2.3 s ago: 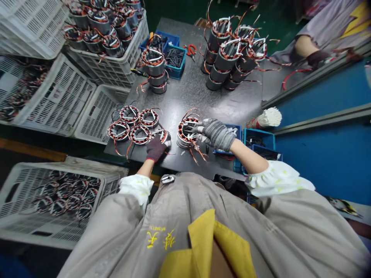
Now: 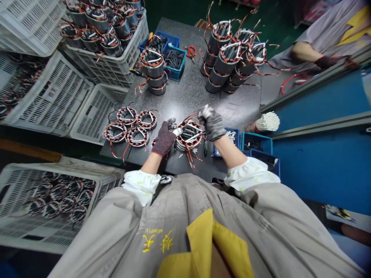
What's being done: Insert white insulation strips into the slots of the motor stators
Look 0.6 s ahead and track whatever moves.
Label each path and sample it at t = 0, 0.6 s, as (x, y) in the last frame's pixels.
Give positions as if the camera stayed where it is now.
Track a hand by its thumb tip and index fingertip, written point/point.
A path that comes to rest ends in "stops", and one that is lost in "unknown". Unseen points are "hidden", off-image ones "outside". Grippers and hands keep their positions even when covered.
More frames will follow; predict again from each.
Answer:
right hand: (196, 106)/(201, 117) (192, 128)/(193, 126)

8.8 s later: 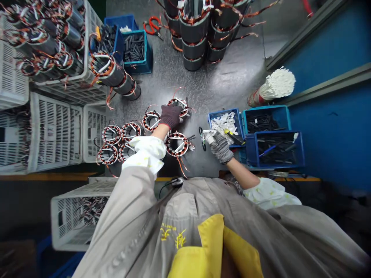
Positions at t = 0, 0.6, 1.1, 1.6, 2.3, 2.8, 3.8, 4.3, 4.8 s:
copper-wound motor stator: (177, 144) (177, 145) (179, 145) (178, 144) (180, 144) (180, 145) (182, 146) (180, 147) (165, 131)
left hand: (179, 119)/(180, 113) (176, 152)/(178, 148) (175, 152)/(176, 139) (172, 142)/(164, 135) (172, 144)/(166, 137) (172, 141)/(174, 131) (177, 140)/(176, 138) (186, 158)/(182, 152) (170, 136)/(166, 131)
right hand: (205, 134)/(201, 135) (181, 149)/(179, 144) (186, 150)/(183, 145) (174, 153)/(179, 149) (177, 153)/(180, 154) (180, 139)/(182, 140) (186, 117)/(187, 123) (195, 138)/(194, 140) (183, 157)/(182, 157)

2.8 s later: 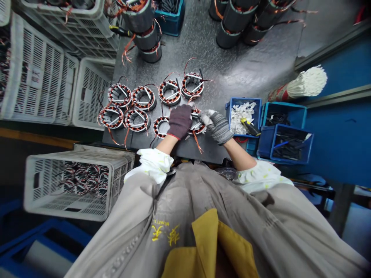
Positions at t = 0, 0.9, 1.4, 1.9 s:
copper-wound motor stator: (195, 121) (194, 125) (191, 125) (178, 106)
left hand: (187, 115)/(190, 106) (191, 117)/(189, 115) (197, 137)/(193, 130) (183, 112)/(180, 106)
right hand: (200, 113)/(199, 117) (208, 93)/(206, 100) (213, 117)/(209, 120) (192, 136)/(190, 137)

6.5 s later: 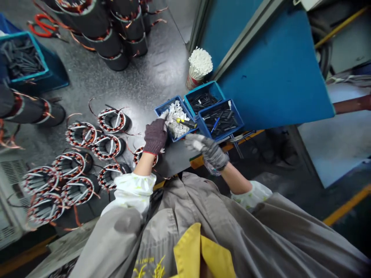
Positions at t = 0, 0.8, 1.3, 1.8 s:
copper-wound motor stator: (144, 158) (144, 158) (144, 158) (154, 155)
green and black marker: (161, 137) (161, 137) (163, 135) (149, 122)
right hand: (192, 141)/(186, 140) (180, 130)/(181, 128) (165, 145)/(167, 140) (146, 125)/(152, 128)

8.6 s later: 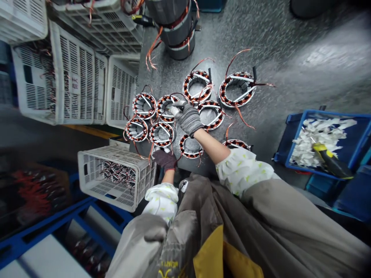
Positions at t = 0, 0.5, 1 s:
right hand: (168, 108)/(169, 107) (167, 114)/(166, 110) (175, 117)/(174, 118)

